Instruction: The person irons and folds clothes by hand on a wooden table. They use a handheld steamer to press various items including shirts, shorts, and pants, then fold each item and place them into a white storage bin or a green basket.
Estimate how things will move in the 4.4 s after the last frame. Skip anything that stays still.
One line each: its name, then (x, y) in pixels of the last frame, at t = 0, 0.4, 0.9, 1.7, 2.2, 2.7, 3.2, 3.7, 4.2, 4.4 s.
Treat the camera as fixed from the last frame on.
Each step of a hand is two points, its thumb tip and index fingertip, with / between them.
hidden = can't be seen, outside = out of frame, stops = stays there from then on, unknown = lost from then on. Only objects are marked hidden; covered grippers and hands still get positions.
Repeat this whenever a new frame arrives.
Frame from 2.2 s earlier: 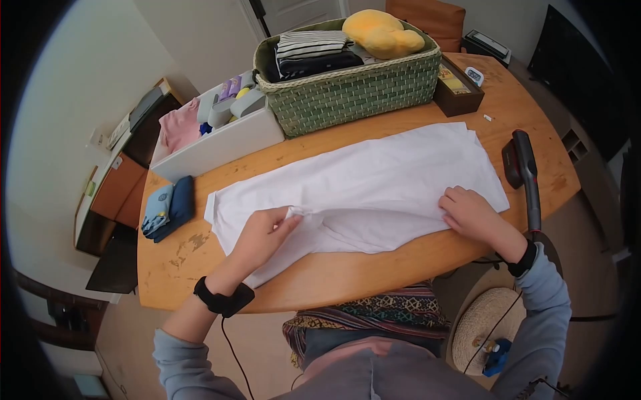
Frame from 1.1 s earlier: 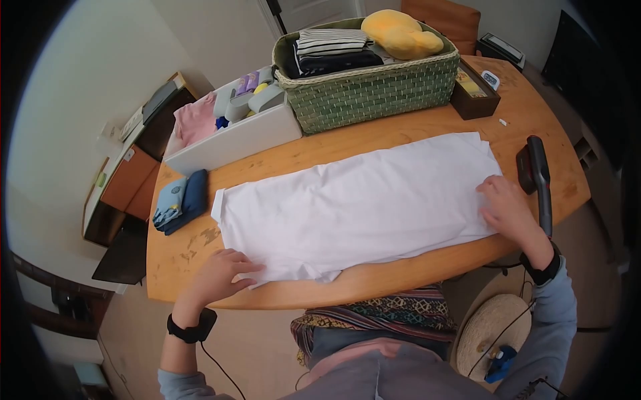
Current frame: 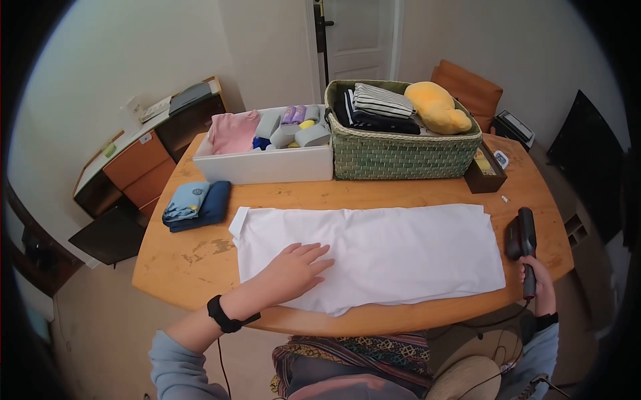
gray and red handheld steamer: (525, 243) (428, 240) (394, 244) (516, 237) (416, 255) (408, 275) (509, 266) (471, 246) (455, 237) (490, 229)
left hand: (318, 280)/(332, 259) (295, 258)/(292, 220) (297, 272)/(293, 221) unknown
right hand: (523, 258)/(523, 260) (438, 275)/(434, 263) (402, 276)/(403, 267) (515, 250)/(516, 248) (426, 293)/(424, 280) (420, 312)/(421, 300) (506, 288)/(507, 284) (476, 276)/(475, 267) (462, 264)/(460, 257) (491, 248)/(491, 245)

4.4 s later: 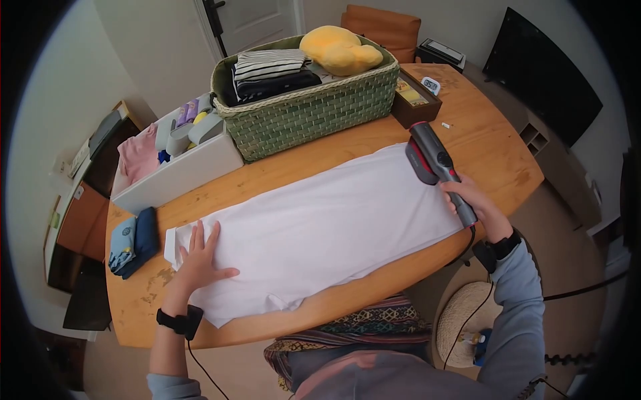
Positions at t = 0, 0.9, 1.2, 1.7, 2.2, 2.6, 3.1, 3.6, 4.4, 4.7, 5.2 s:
white shirt: (318, 232) (315, 232) (311, 233) (312, 233) (307, 231) (309, 229) (357, 212) (348, 209) (344, 229) (339, 225) (322, 227)
gray and red handheld steamer: (437, 164) (476, 158) (476, 158) (472, 154) (477, 160) stops
right hand: (443, 186)/(443, 182) (484, 175)/(483, 173) (481, 178)/(487, 164) (465, 181)/(465, 158) (418, 236)/(408, 209) (391, 253)/(375, 227) (365, 234)/(355, 223) (320, 230)/(315, 218) (343, 219)/(336, 199) (397, 191)/(399, 159) (481, 179)/(483, 179)

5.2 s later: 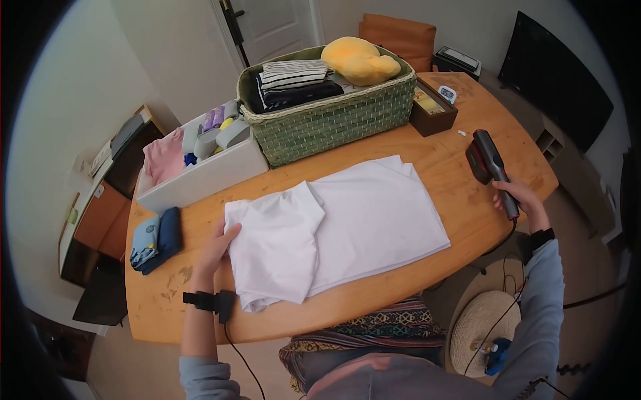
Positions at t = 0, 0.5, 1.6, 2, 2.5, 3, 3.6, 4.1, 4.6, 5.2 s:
white shirt: (343, 230) (328, 232) (333, 232) (333, 229) (328, 236) (332, 230) stops
gray and red handheld steamer: (491, 165) (416, 173) (416, 219) (454, 195) (362, 200) (394, 184) (466, 163) stops
right hand: (496, 185)/(497, 185) (428, 202)/(427, 200) (425, 250)/(423, 241) (454, 214)/(455, 213) (376, 224)/(376, 219) (399, 206)/(402, 203) (469, 175)/(473, 180) (471, 163)/(476, 150) (404, 163)/(413, 169) (401, 163)/(408, 170)

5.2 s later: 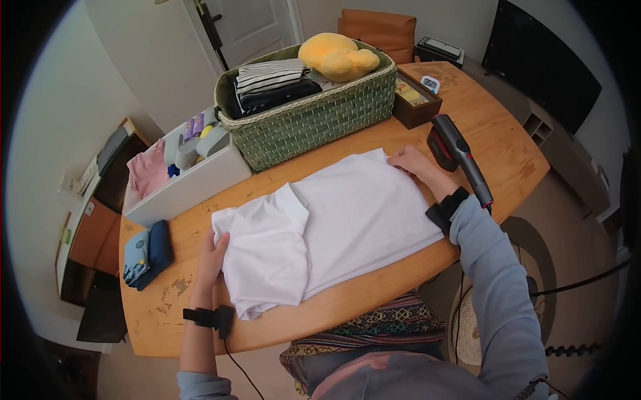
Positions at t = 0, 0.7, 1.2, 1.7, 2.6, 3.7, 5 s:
white shirt: (322, 230) (324, 229) (324, 228) (278, 248) (304, 243) (304, 245) (322, 243)
left hand: (227, 235)/(225, 224) (227, 234)/(226, 225) (231, 241)/(222, 227) (183, 251)/(170, 230) (270, 260)/(266, 229) (248, 246)/(226, 223) (285, 267)/(258, 234)
right hand: (386, 158)/(394, 165) (391, 154)/(390, 147) (393, 169)/(399, 145) (381, 186)/(379, 162) (373, 185)/(372, 168) (322, 247)/(332, 241) (359, 251)/(349, 222)

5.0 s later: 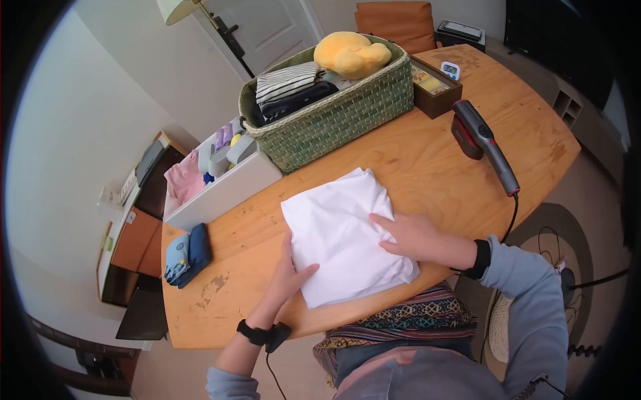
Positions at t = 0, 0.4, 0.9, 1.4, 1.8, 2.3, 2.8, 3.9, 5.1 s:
white shirt: (349, 238) (334, 246) (271, 269) (251, 282) (259, 264) (266, 260) (238, 296) (212, 300) (307, 269)
left hand: (314, 262)/(288, 232) (307, 248)/(289, 233) (245, 273)/(223, 254) (220, 275)/(209, 272) (241, 251)/(232, 229) (288, 272)/(264, 234) (251, 327)/(224, 288) (256, 296)/(240, 274) (278, 276)/(274, 266)
right hand: (383, 245)/(374, 217) (367, 258)/(359, 230) (336, 211)/(328, 218) (340, 195)/(327, 206) (341, 195)/(330, 205) (341, 193)/(330, 204) (343, 194)/(332, 203) (343, 195)/(334, 204) (341, 210)/(328, 215)

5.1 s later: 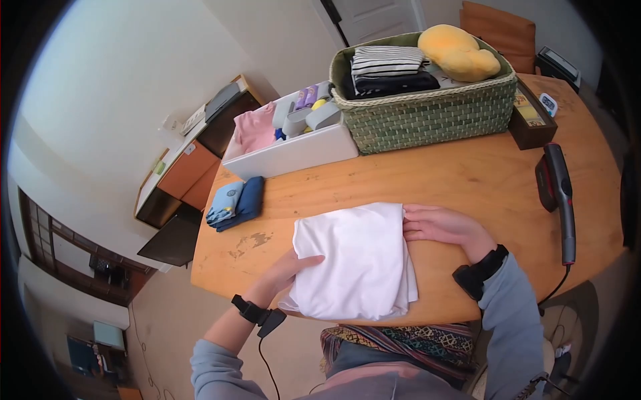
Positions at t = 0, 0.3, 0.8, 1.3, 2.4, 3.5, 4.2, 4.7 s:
white shirt: (353, 260) (360, 239) (355, 247) (367, 233) (366, 246) (357, 275) (241, 247) (225, 241)
left hand: (321, 257)/(320, 244) (329, 242)/(326, 227) (335, 251)/(328, 221) (326, 224)/(320, 208) (314, 237)/(309, 241) (345, 274)/(354, 249) (250, 244)/(240, 230) (243, 240)/(231, 231)
right hand: (409, 214)/(393, 213) (418, 192)/(415, 177) (405, 233)/(385, 227) (411, 208)/(393, 203) (418, 225)/(424, 225) (407, 220)/(401, 221) stops

